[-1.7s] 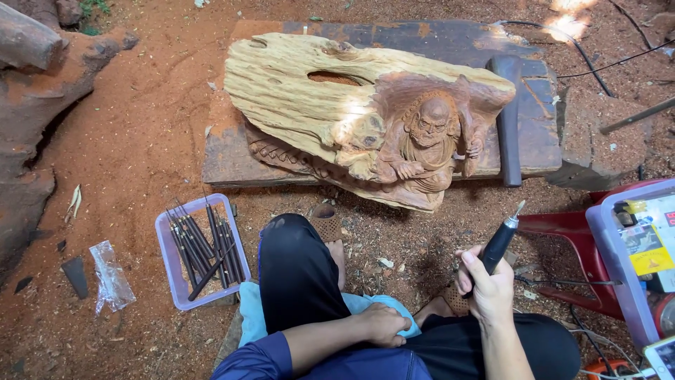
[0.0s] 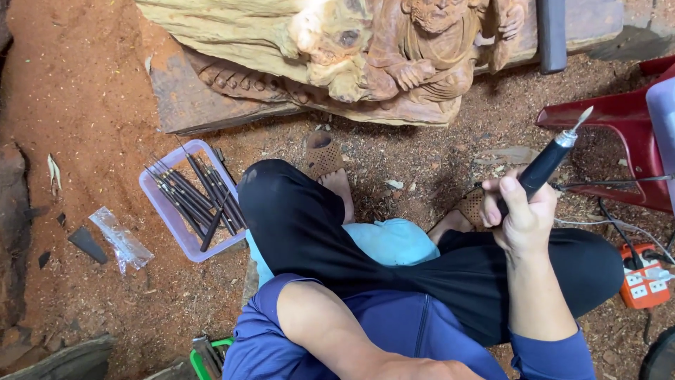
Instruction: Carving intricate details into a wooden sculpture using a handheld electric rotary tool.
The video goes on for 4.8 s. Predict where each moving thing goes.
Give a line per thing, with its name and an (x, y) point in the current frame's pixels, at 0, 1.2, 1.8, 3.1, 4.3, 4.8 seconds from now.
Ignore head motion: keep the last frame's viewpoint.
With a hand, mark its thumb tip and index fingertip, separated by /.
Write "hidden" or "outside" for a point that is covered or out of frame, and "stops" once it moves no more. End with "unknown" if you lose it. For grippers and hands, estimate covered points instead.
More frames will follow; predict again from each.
black electric rotary tool: (538, 172) (555, 80) (561, 66) (486, 118) (532, 120) (495, 152)
carved wooden sculpture: (343, 42) (333, 37) (339, 43) (329, 34) (300, 62) (300, 62)
left hand: outside (356, 101)/(353, 63) (349, 103)/outside (357, 101)/outside (263, 136)/(224, 111) (358, 204)/(351, 204)
right hand: (508, 178)/(498, 184) (504, 86)/(507, 68) (504, 76)/(500, 65) (456, 117)/(453, 128) (494, 123)/(503, 126) (474, 176)/(520, 122)

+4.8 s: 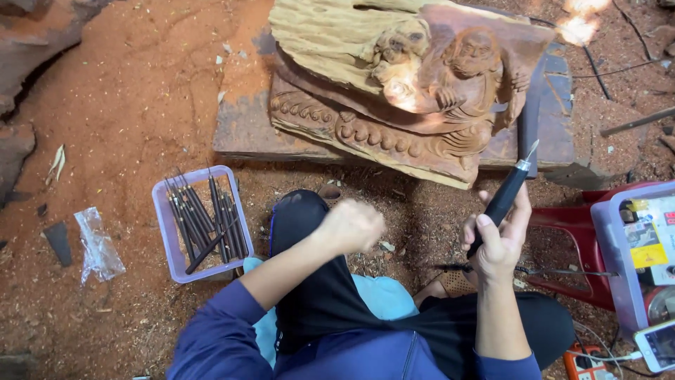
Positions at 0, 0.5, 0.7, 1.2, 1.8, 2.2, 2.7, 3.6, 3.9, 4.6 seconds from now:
black electric rotary tool: (503, 201) (431, 215) (420, 214) (411, 220) (396, 189) (381, 178) (397, 184) (426, 211) (408, 211) (408, 214)
left hand: (379, 227)/(373, 226) (432, 207)/(438, 212) (418, 204)/(424, 209) (408, 202)/(415, 207) (392, 169)/(400, 187) (372, 159)/(381, 181) (394, 163)/(399, 187) (430, 187)/(438, 192) (411, 189)/(424, 193) (412, 193)/(425, 197)
right hand: (485, 216)/(522, 183) (422, 233)/(448, 192) (412, 236)/(435, 196) (402, 232)/(419, 192) (389, 201)/(408, 166) (377, 190)/(392, 156) (390, 196)/(408, 162) (416, 224)/(445, 188) (398, 228)/(422, 185) (398, 233)/(417, 197)

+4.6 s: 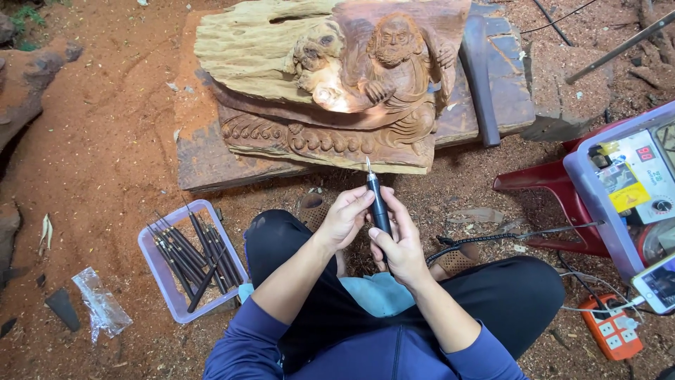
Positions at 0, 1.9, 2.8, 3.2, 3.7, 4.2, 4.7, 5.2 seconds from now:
black electric rotary tool: (379, 211) (384, 227) (434, 207) (437, 205) (440, 204) (465, 214) (454, 207) (451, 208)
left hand: (376, 191)/(390, 191) (388, 199)/(408, 206) (413, 172)/(434, 173) (414, 165)/(427, 170) (420, 167)/(429, 174) (431, 182)/(441, 188) (420, 169)/(438, 176) (420, 169)/(433, 176)
right hand: (375, 231)/(387, 191) (594, 349)/(613, 298) (418, 213)/(416, 193) (419, 207)/(417, 189) (422, 208)/(423, 190) (429, 200)/(433, 177) (421, 184)/(421, 170) (420, 184)/(421, 172)

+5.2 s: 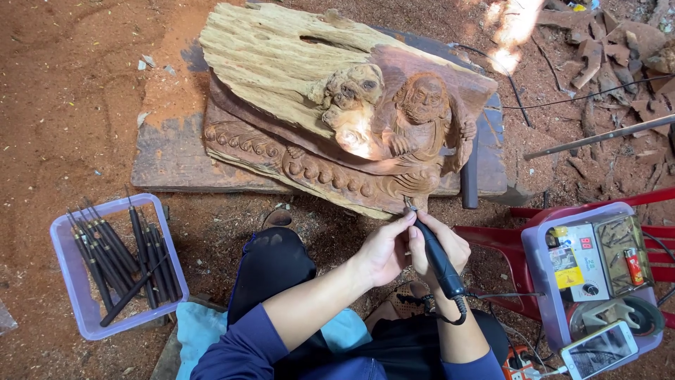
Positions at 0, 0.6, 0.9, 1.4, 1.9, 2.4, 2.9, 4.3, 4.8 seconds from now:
black electric rotary tool: (436, 255) (436, 254) (437, 255) (437, 255) (438, 255) (440, 256) (447, 264) (441, 261) (441, 262)
left hand: (411, 209)/(419, 218) (411, 210)/(419, 219) (410, 209)/(420, 217) (412, 209)/(419, 218) (413, 208)/(420, 218) (418, 209)/(424, 218) (422, 216)/(427, 222) (417, 210)/(425, 221) (418, 211)/(427, 220)

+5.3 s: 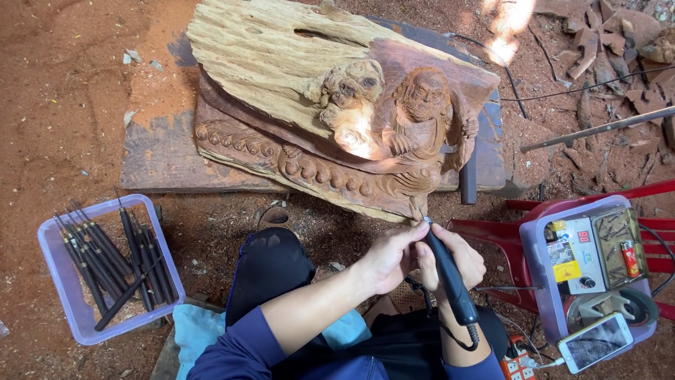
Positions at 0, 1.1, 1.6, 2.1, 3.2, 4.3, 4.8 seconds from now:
black electric rotary tool: (449, 277) (432, 264) stops
left hand: (422, 225)/(430, 233) (406, 209)/(409, 220) (409, 209)/(412, 219) stops
right hand: (422, 241)/(432, 226) (408, 230)/(412, 219) (409, 231)/(414, 217) stops

